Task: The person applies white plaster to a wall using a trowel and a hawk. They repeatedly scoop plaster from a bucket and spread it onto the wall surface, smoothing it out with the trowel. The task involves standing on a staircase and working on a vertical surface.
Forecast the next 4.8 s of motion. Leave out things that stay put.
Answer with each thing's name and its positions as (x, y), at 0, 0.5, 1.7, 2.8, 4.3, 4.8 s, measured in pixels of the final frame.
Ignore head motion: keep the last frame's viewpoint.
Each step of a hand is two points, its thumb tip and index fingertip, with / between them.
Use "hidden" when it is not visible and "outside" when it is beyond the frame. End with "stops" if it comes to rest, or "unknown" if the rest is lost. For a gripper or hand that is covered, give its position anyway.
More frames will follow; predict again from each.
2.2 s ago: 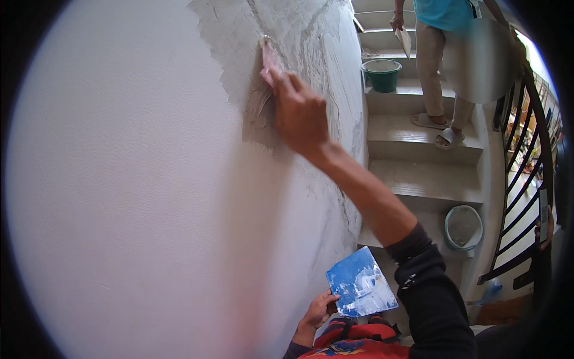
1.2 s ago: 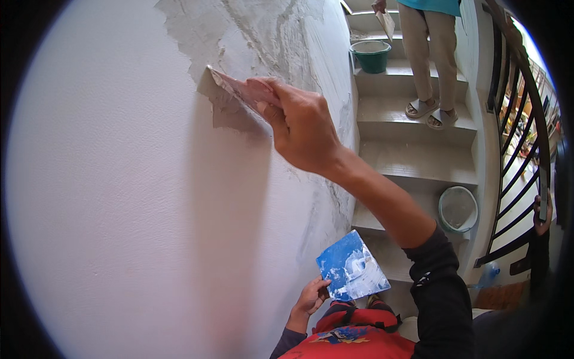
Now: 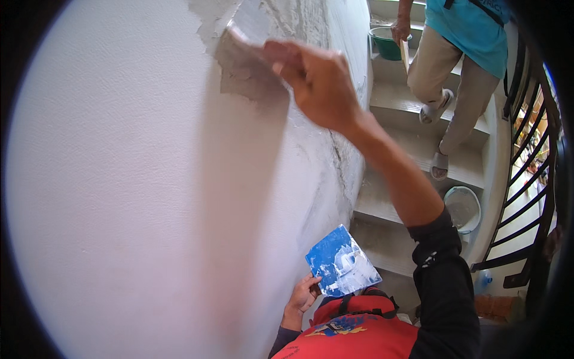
red plastic plaster scraper: (258, 50) (277, 55) (330, 89) (318, 63) (297, 48) (399, 180)
right hand: (278, 69)/(272, 51) (288, 54)/(284, 44) (336, 93)/(336, 86) (320, 58)/(326, 53) (303, 54)/(309, 50) (414, 172)/(414, 171)

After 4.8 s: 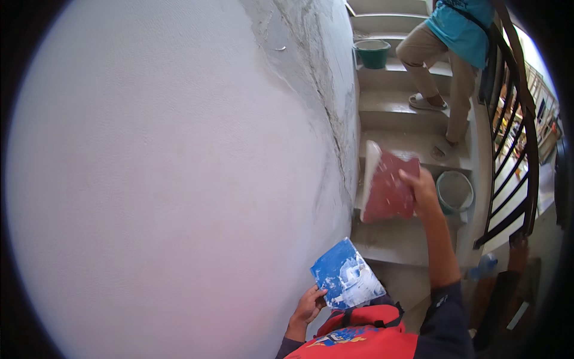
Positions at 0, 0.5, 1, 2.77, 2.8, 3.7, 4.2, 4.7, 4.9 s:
red plastic plaster scraper: (388, 184) (358, 147) (298, 69) (315, 116) (329, 119) (320, 58) (304, 83) (332, 95) (329, 75)
right hand: (403, 175)/(401, 172) (373, 131)/(370, 124) (299, 57)/(301, 42) (335, 119)/(329, 107) (339, 114)/(332, 103) (326, 75)/(320, 63) (316, 114)/(313, 93) (334, 105)/(330, 98) (332, 79)/(330, 77)

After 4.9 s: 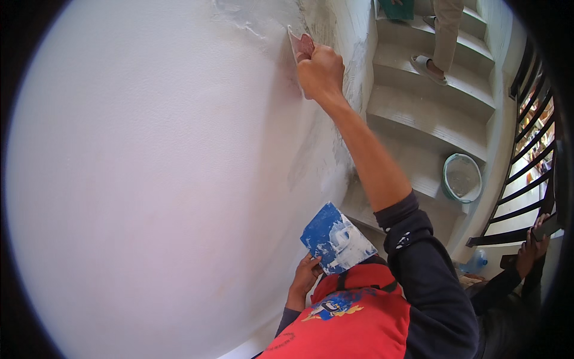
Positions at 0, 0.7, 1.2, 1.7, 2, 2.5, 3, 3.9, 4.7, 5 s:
red plastic plaster scraper: (300, 48) (278, 35) (340, 9) outside (238, 38) (206, 21) outside outside (413, 176) (404, 224)
right hand: (302, 53)/(302, 50) (292, 56)/(291, 42) outside/(347, 1) outside outside/(262, 4) (227, 54)/(217, 33) (222, 14)/(223, 2) outside (433, 171)/(431, 164) (418, 221)/(419, 215)

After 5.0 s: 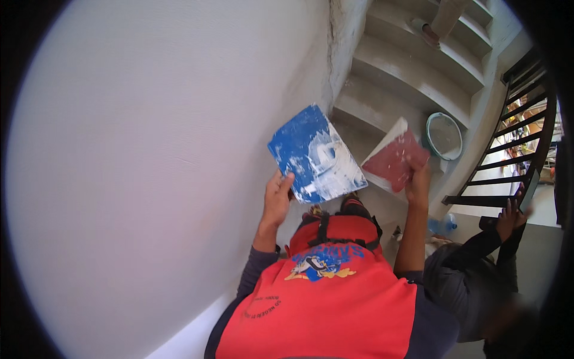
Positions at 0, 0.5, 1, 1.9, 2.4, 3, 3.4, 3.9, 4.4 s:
red plastic plaster scraper: (395, 157) (347, 134) (370, 176) (364, 174) (358, 192) (392, 122) (374, 144) (387, 136) (381, 147)
blue plaster-smeared board (hawk): (316, 156) (319, 158) (313, 156) (308, 150) (307, 149) (327, 175) (322, 174) (321, 169) (326, 166)
left hand: (291, 174)/(297, 166) (289, 161)/(298, 156) (288, 167)/(293, 170) (301, 172)/(303, 182) (302, 173)/(302, 183) (297, 187)/(308, 182) (293, 190)/(303, 186) (295, 190)/(305, 186) (299, 191)/(308, 184)
right hand: (412, 156)/(413, 149) (372, 135)/(363, 129) (383, 175)/(375, 163) (374, 172)/(373, 157) (371, 193)/(367, 176) (409, 118)/(404, 110) (391, 144)/(389, 133) (402, 140)/(402, 131) (394, 155)/(395, 145)

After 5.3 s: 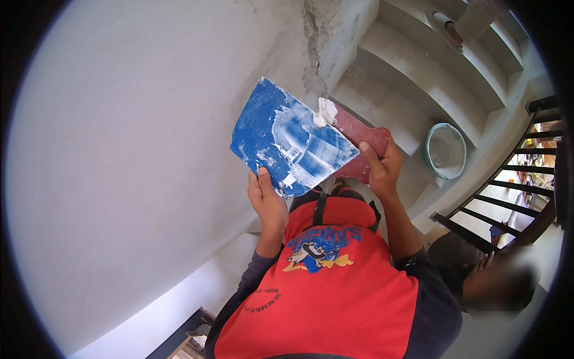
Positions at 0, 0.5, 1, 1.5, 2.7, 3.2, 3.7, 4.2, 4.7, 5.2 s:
red plastic plaster scraper: (356, 136) (350, 124) (358, 151) (368, 156) (372, 145) (362, 158) (348, 138) (353, 151) (347, 146) (348, 69)
blue plaster-smeared board (hawk): (290, 138) (285, 143) (286, 139) (287, 140) (282, 146) (292, 143) (295, 144) (292, 145) (281, 146) (260, 147)
left hand: (261, 169)/(267, 158) (257, 174)/(263, 164) (259, 172)/(267, 164) (260, 173)/(266, 162) (246, 154)/(259, 151) (257, 162)/(275, 157) (266, 164)/(287, 161) (259, 164)/(278, 161) (253, 176)/(266, 168) (245, 182)/(255, 170)
right hand: (365, 145)/(367, 136) (366, 134)/(366, 125) (366, 153)/(368, 141) (381, 156)/(383, 144) (383, 127)/(374, 120) (385, 133)/(370, 119) (377, 117)/(369, 106) (379, 139)/(375, 126) (366, 141)/(364, 130) (384, 62)/(375, 51)

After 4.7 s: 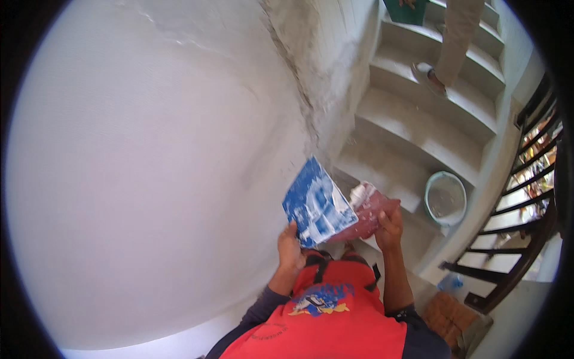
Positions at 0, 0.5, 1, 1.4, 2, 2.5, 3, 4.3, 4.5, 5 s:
red plastic plaster scraper: (367, 211) (378, 159) outside outside hidden hidden hidden outside hidden hidden
blue plaster-smeared board (hawk): (318, 203) (302, 200) (308, 197) (314, 197) (314, 199) (316, 199) (313, 202) (313, 196) stops
left hand: (294, 222)/(303, 217) (286, 225)/(295, 217) (288, 220)/(296, 212) (291, 217)/(298, 209) (289, 217)/(296, 209) (284, 214)/(293, 207) (283, 212)/(292, 206) (290, 217)/(294, 208) stops
right hand: (381, 209)/(380, 200) (402, 158)/(398, 146) outside outside unknown

